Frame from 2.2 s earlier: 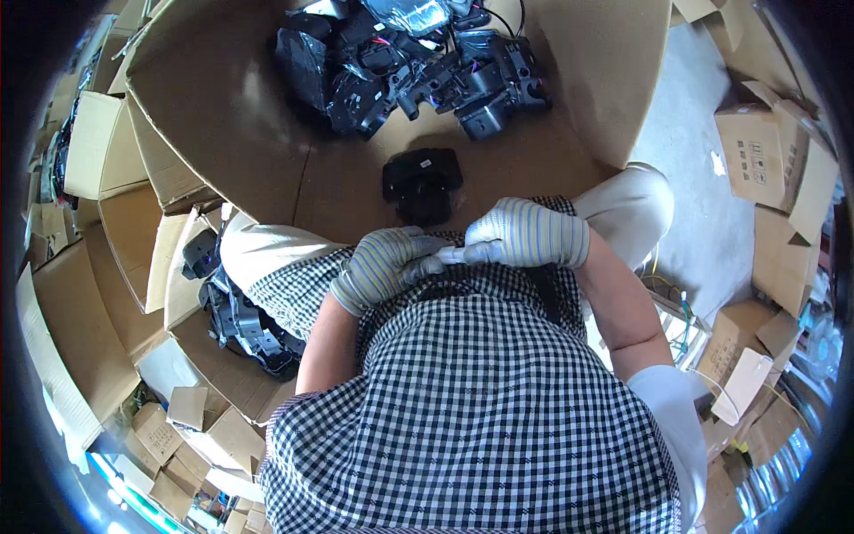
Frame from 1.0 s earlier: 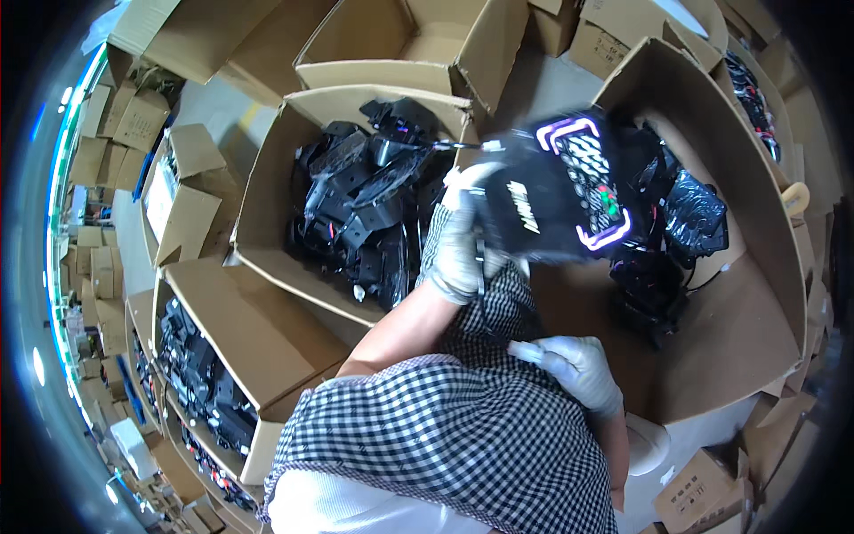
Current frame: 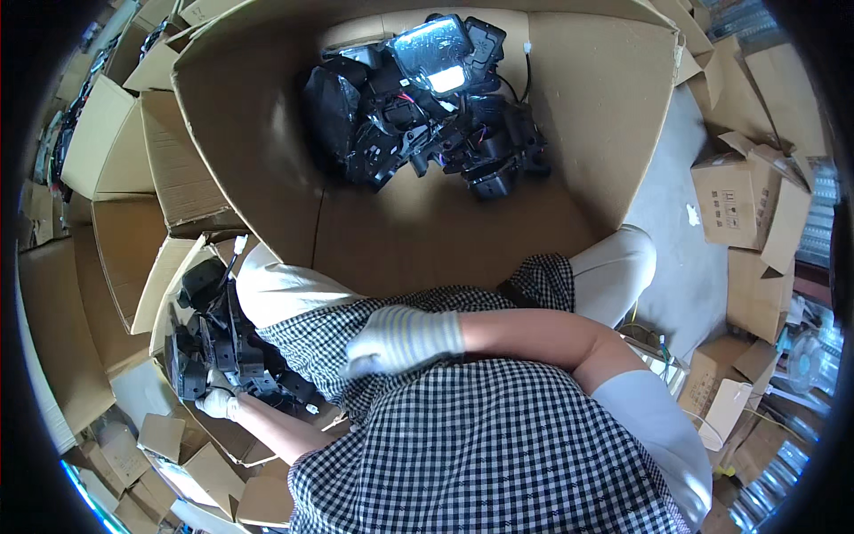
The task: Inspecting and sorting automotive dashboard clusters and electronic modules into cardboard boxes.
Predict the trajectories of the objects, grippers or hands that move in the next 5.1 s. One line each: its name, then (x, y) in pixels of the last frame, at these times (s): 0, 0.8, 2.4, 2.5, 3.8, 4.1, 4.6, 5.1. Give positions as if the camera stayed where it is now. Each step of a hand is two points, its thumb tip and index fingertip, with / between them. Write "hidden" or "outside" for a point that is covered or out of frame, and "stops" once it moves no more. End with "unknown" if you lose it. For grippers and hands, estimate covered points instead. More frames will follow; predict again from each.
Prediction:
white test connector with power lead: (352, 370) (304, 333) (285, 329) (309, 348) (495, 178) (521, 155) (500, 230) (474, 301)
black dashboard display with purple lights: hidden hidden hidden hidden (417, 137) (444, 212) (424, 210) (447, 242)
left hand: (206, 370)/(203, 360) (246, 341)/(248, 322) (245, 346)/(242, 336) (213, 368)/(206, 359) (417, 158)/(409, 155) (418, 155)/(422, 160) (469, 254)/(462, 223) (457, 305)/(468, 282)
right hand: (349, 375)/(368, 363) (309, 335)/(314, 327) (295, 336)/(299, 345) (306, 347)/(313, 357) (505, 176)/(503, 200) (530, 159)/(513, 174) (516, 230)/(502, 248) (478, 298)/(478, 321)

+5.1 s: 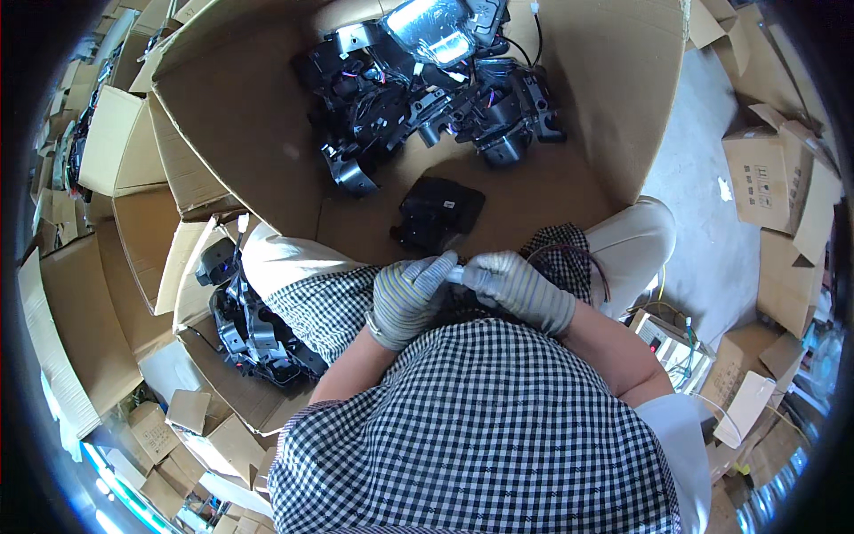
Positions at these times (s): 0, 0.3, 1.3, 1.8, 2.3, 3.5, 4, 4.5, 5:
white test connector with power lead: (458, 275) (431, 313) (346, 330) (342, 346) (366, 321) (468, 207) (492, 260) (487, 257) (462, 298)
black dashboard display with purple lights: (438, 214) (444, 209) (223, 269) (242, 288) (197, 331) (220, 265) (220, 265) (220, 265) hidden
black dashboard display with purple lights: hidden hidden hidden hidden hidden (462, 183) (457, 207) (457, 203) (439, 193)
left hand: (445, 278)/(454, 255) (448, 241)/(440, 227) (224, 324)/(220, 297) (242, 340)/(241, 309) (191, 345)/(182, 332) (466, 223)/(457, 200) (472, 259)/(479, 239) (480, 261)/(482, 239) (485, 207)/(481, 195)
right hand: (459, 272)/(464, 296) (434, 319)/(443, 320) (342, 330)/(358, 326) (339, 348)/(345, 344) (362, 327)/(393, 322) (479, 210)/(466, 224) (505, 255)/(495, 280) (497, 253)/(491, 265) (463, 309)/(483, 303)

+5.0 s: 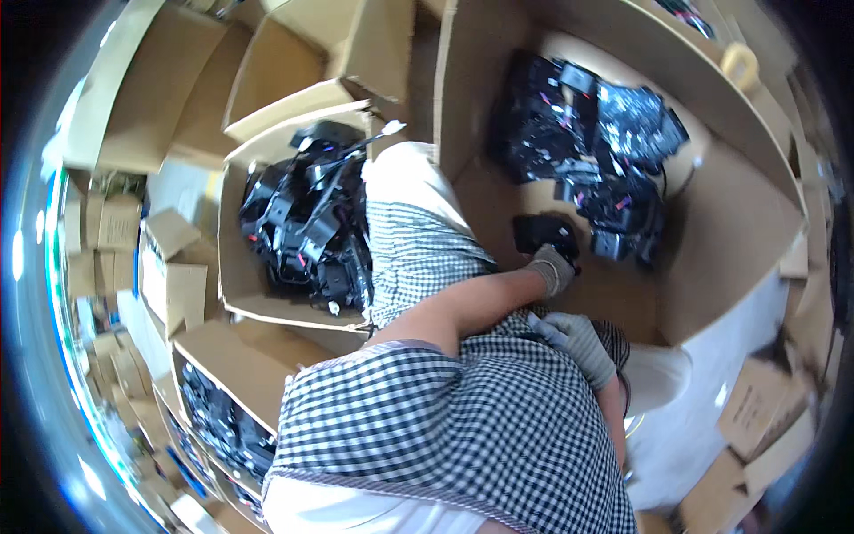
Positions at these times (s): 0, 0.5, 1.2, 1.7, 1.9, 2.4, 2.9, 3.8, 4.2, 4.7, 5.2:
white test connector with power lead: (535, 322) (525, 308) (408, 261) (416, 290) (508, 276) (588, 255) (594, 251) (584, 310) (593, 301) (574, 306) (642, 314)
black dashboard display with purple lights: (544, 236) (478, 153) (306, 170) (268, 181) hidden hidden hidden hidden hidden hidden hidden
black dashboard module with bracket: (630, 123) (630, 123) (630, 123) (630, 123) (630, 123) (630, 123) (682, 147) (598, 223) (613, 219) (614, 233) (646, 285)
black film-covered dashboard module: hidden hidden hidden hidden hidden hidden hidden (511, 215) (534, 219) stops
left hand: (569, 272)/(572, 262) (412, 189)/(436, 146) (293, 218)/(293, 198) (267, 179)/(266, 165) (347, 124)/(337, 106) (598, 173)/(610, 170) (629, 164)/(631, 157) (573, 299)/(594, 290) (567, 296)/(590, 284) (549, 301)/(573, 287) (576, 313)/(587, 287)
right hand: (535, 330)/(543, 337) (533, 306)/(531, 307) (412, 256)/(403, 255) (422, 295)/(432, 298) (512, 278)/(518, 293) (597, 259)/(588, 266) (600, 260)/(597, 258) (592, 313)/(569, 328) (604, 304)/(582, 318) (575, 299)/(560, 312) (654, 327)/(625, 331)

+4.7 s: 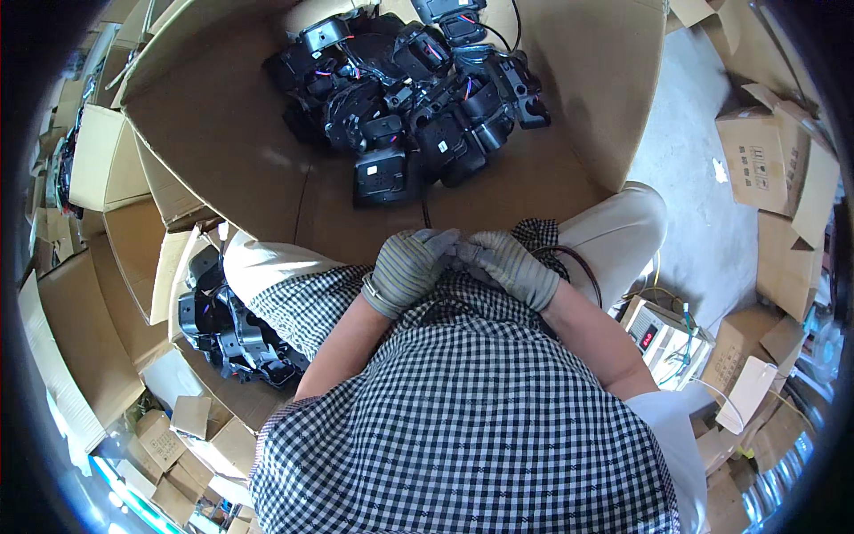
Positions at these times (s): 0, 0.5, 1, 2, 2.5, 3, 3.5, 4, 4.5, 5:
white test connector with power lead: (463, 250) (491, 244) (365, 388) (349, 343) (355, 344) (411, 291) (477, 174) (450, 255) (457, 278) (441, 291)
black dashboard module with bracket: (447, 147) (516, 172) (416, 185) (195, 345) (260, 408) stops
black film-covered dashboard module: (384, 174) (384, 174) (384, 174) (384, 174) (384, 174) (398, 199) (420, 140) (401, 228) (401, 227) (421, 197)
left hand: (444, 258)/(453, 230) (487, 241)/(483, 205) (410, 213)/(419, 185) (212, 395)/(196, 368) (214, 400)/(202, 385) (421, 141)/(398, 126) (404, 149)/(405, 129) (447, 265)/(457, 234) (449, 283)/(456, 274) (463, 213)/(457, 208)
right hand: (453, 247)/(458, 264) (511, 253)/(490, 273) (384, 416)/(377, 402) (351, 351)/(367, 346) (351, 350)/(390, 343) (418, 298)/(428, 302) (484, 182)/(473, 204) (465, 259)/(470, 268) (459, 289)/(464, 295) (439, 307)/(437, 307)

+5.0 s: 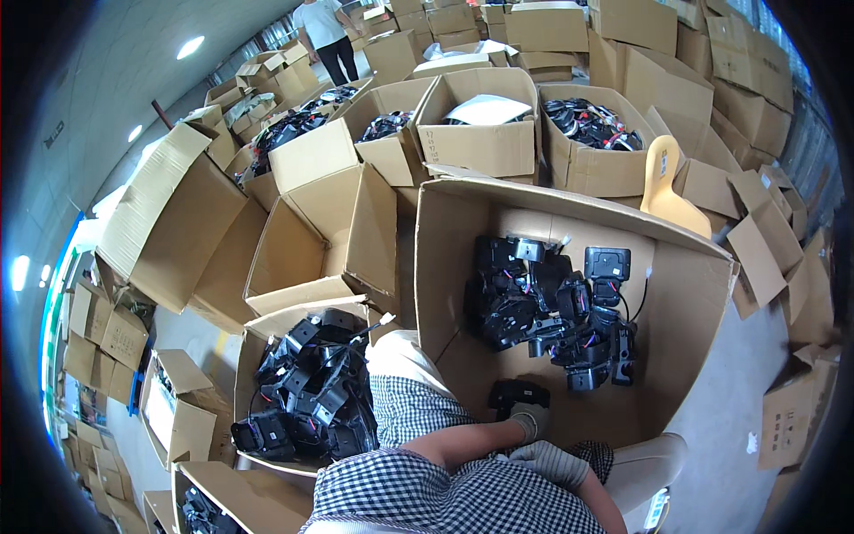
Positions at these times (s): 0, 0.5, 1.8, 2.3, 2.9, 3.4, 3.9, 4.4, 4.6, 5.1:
white test connector with power lead: (518, 455) (501, 459) (469, 450) (526, 423) (547, 406) (548, 405) (548, 409) (554, 401) (558, 397) (569, 412)
black film-covered dashboard module: (519, 399) (534, 396) (338, 326) stops
black dashboard display with green lights: (607, 268) (607, 268) (607, 268) (607, 268) (607, 268) (607, 268) (604, 286) (601, 306) (613, 311) (527, 393)
left hand: (542, 424)/(538, 419) (529, 400)/(533, 394) (313, 338)/(314, 333) (490, 321)/(488, 303) (505, 325)/(499, 305) (511, 338)/(510, 312) (638, 296)/(646, 285) (605, 286)/(599, 286) (591, 269)/(589, 265) (547, 416)/(559, 406)
right hand: (508, 464)/(501, 467) (506, 468)/(504, 469) (469, 451)/(488, 462) (525, 424)/(531, 436) (547, 407)/(552, 419) (550, 407)/(549, 412) (550, 410)/(543, 414) (556, 402)/(551, 406) (559, 399)/(556, 406) (576, 417)/(568, 427)

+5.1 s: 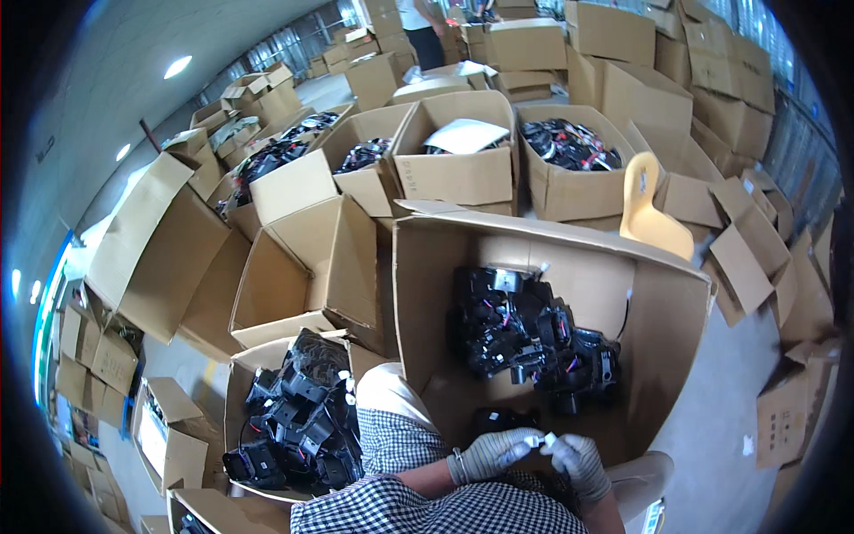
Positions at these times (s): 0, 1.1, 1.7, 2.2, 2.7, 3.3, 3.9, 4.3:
white test connector with power lead: (548, 441) (515, 457) hidden hidden hidden hidden (482, 459) (464, 466)
black dashboard display with green lights: (504, 425) (504, 432) (522, 449) (515, 440) (512, 434) (438, 362) (244, 388) (245, 388)
left hand: (526, 445)/(539, 434) (515, 451)/(521, 448) (520, 455)/(521, 437) (529, 452)/(534, 441) (539, 444)/(541, 433) (376, 376)/(405, 354) (225, 409)/(222, 390) (266, 393)/(260, 382)
right hand: (555, 446)/(548, 455) (528, 453)/(518, 460) (507, 476)/(498, 477) (503, 476)/(495, 476) (497, 478)/(490, 478) (480, 479)/(487, 485) (478, 461)/(492, 471) (465, 468)/(474, 472)

